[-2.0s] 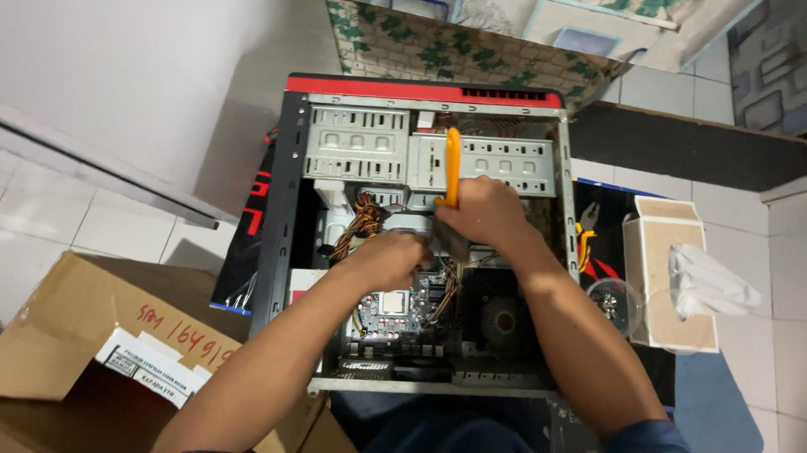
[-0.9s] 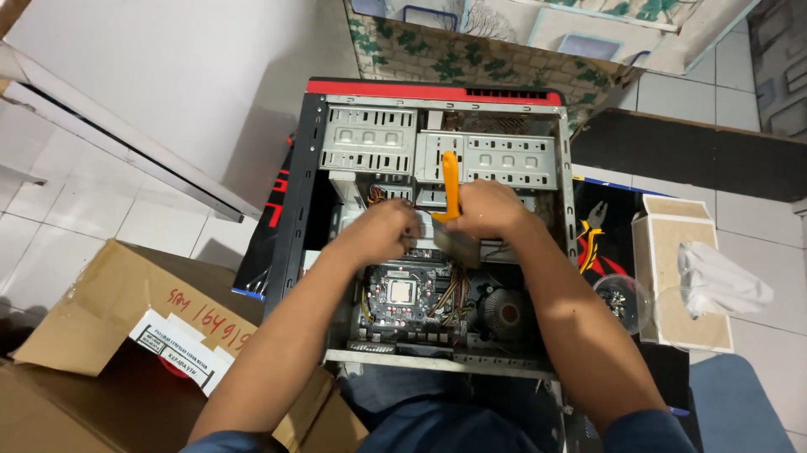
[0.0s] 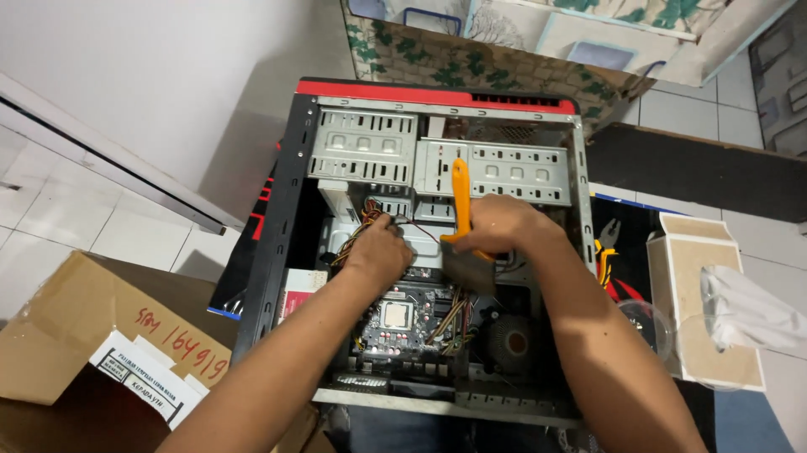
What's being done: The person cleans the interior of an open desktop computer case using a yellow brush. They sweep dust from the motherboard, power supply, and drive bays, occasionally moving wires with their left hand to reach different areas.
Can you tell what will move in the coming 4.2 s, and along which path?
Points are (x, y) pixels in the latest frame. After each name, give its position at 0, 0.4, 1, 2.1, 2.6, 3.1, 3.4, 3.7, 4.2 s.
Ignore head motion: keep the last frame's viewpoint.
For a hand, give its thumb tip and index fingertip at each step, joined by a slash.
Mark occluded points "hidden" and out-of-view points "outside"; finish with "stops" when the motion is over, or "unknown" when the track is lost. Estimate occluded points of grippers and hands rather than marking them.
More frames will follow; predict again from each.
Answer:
yellow-handled paintbrush: (463, 230) (467, 232) (463, 232) (460, 232) (458, 217) (451, 206) (445, 211) (442, 204) (479, 175)
bundle of multicolored power cables with connectors: (366, 220) (365, 222) (366, 223) (366, 208) (362, 239) (353, 241) (354, 241) (357, 236) (356, 218)
left hand: (396, 257)/(396, 265) (394, 261)/(394, 265) (393, 266)/(396, 272) (393, 267)/(400, 260) (380, 238)/(393, 228) (353, 232)/(366, 228) (356, 230)/(367, 221) (347, 217)/(359, 209) (332, 185)/(343, 170)
right hand: (455, 246)/(477, 247) (454, 250)/(471, 244) (455, 245)/(474, 244) (450, 250)/(463, 239) (450, 236)/(453, 233) (437, 220)/(443, 223) (433, 225)/(433, 230) (436, 217)/(442, 223) (457, 186)/(464, 194)

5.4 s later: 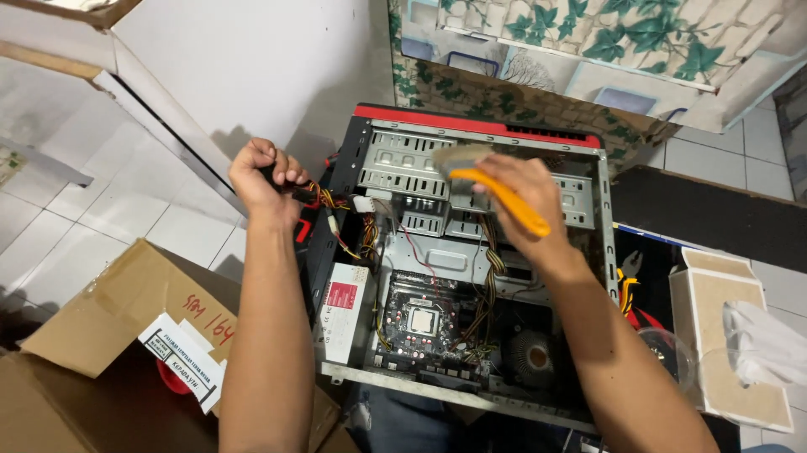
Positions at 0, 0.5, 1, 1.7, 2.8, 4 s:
yellow-handled paintbrush: (485, 182) (466, 190) (424, 134) (450, 104) (523, 188) (552, 162)
left hand: (269, 156)/(268, 156) (273, 159)/(271, 161) (273, 157)/(272, 160) (276, 158)/(273, 159) (277, 159)/(276, 160) (294, 172)/(288, 158)
right hand: (480, 187)/(478, 172) (450, 197)/(446, 191) (410, 147)/(406, 120) (430, 97)/(431, 96) (519, 190)/(515, 180) (543, 154)/(547, 165)

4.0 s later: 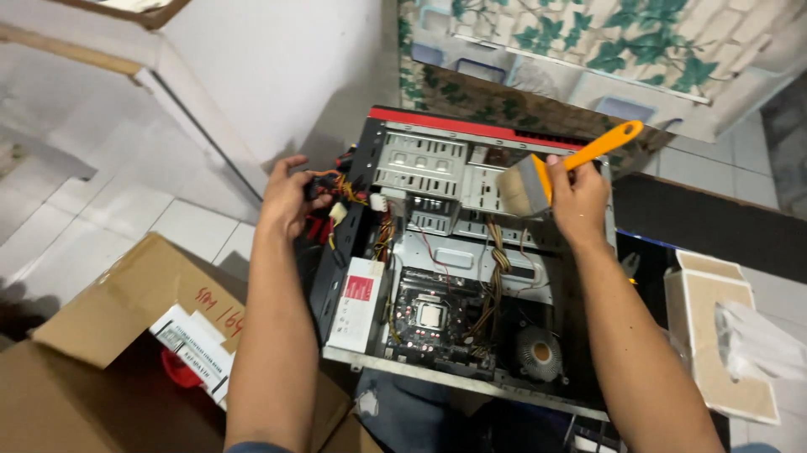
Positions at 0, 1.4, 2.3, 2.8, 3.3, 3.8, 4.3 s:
bundle of multicolored power cables with connectors: (338, 189) (315, 196) (318, 203) stops
left hand: (312, 172)/(305, 158) (396, 200)/(398, 178) (483, 232)/(481, 236) (409, 159)/(405, 159) (386, 161)/(387, 160) stops

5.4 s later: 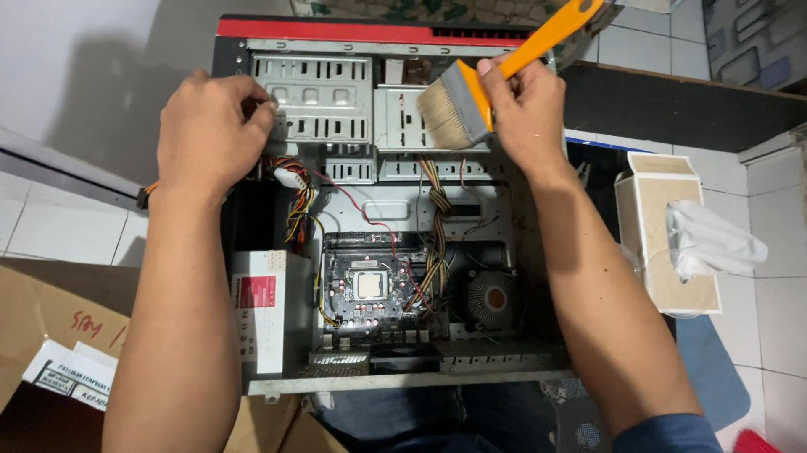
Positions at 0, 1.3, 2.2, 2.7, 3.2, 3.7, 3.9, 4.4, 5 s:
yellow-handled paintbrush: (498, 76) (501, 73) (500, 73) (568, 46) (447, 102) (430, 124) (432, 107) (445, 105) (428, 105)
right hand: (483, 65)/(482, 68) (483, 65)/(481, 71) (483, 66)/(481, 72) (557, 32)/(549, 35) (428, 113)/(424, 106) (413, 126)/(415, 131) (425, 109)/(418, 104) (433, 104)/(423, 109) (415, 97)/(416, 98)

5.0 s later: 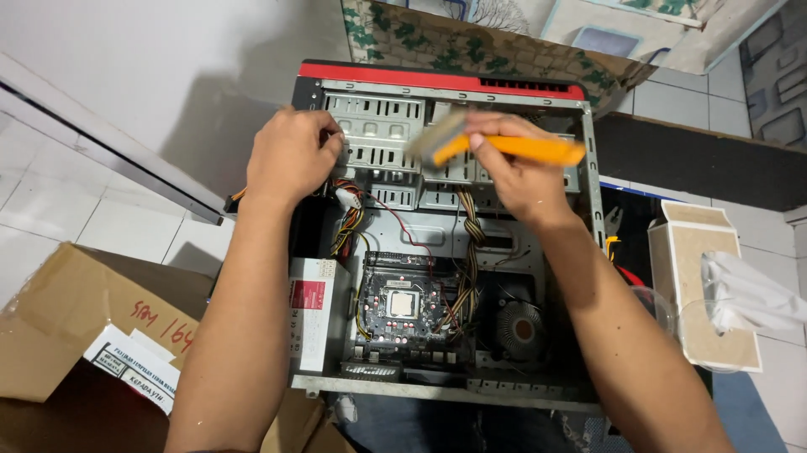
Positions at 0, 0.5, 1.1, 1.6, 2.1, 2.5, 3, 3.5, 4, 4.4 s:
yellow-handled paintbrush: (477, 143) (472, 142) (446, 125) (450, 136) (521, 99) (496, 123) (442, 195) (406, 216) (409, 219) (429, 205)
left hand: (337, 140)/(336, 135) (345, 129)/(347, 126) (410, 136)/(413, 134) (433, 160)/(436, 145) (403, 173)/(402, 130) (386, 175)/(402, 136) (382, 176)/(402, 139) (384, 175)/(400, 143) stops
right hand: (466, 136)/(466, 137) (460, 149)/(457, 140) (465, 155)/(463, 119) (474, 183)/(469, 115) (516, 131)/(534, 120) (491, 147)/(509, 149) (450, 216)/(446, 203) (403, 227)/(413, 216) (410, 229)/(410, 228) (431, 219)/(438, 217)

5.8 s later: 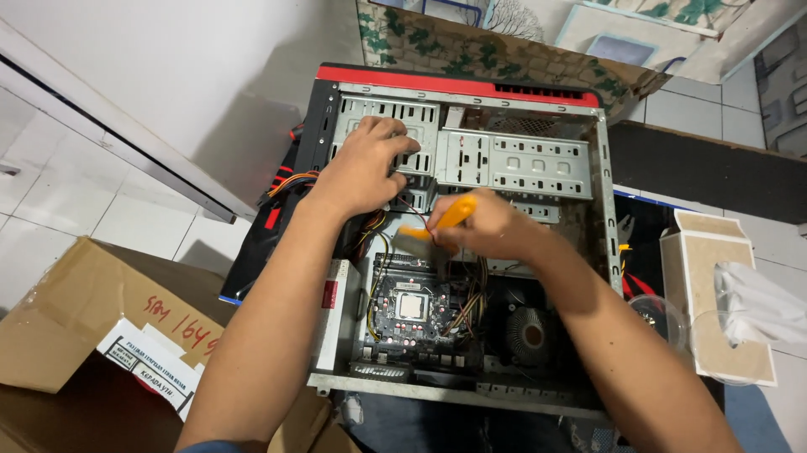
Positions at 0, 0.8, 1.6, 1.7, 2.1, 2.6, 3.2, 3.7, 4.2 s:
yellow-handled paintbrush: (435, 229) (461, 210) (408, 286) (402, 284) (400, 330) (399, 320) (406, 277) (675, 294) outside
left hand: (400, 177)/(413, 150) (400, 177)/(414, 151) (398, 179)/(414, 151) (397, 177)/(412, 151) (398, 178)/(411, 152) (394, 176)/(412, 153) (395, 179)/(413, 149) (396, 176)/(417, 148) (514, 317)/(571, 276)
right hand: (434, 234)/(433, 238) (449, 210)/(457, 212) (404, 293)/(406, 300) (400, 292)/(407, 295) (436, 329)/(404, 338) (409, 324)/(415, 337) (411, 280)/(413, 291) (679, 306)/(680, 300) outside

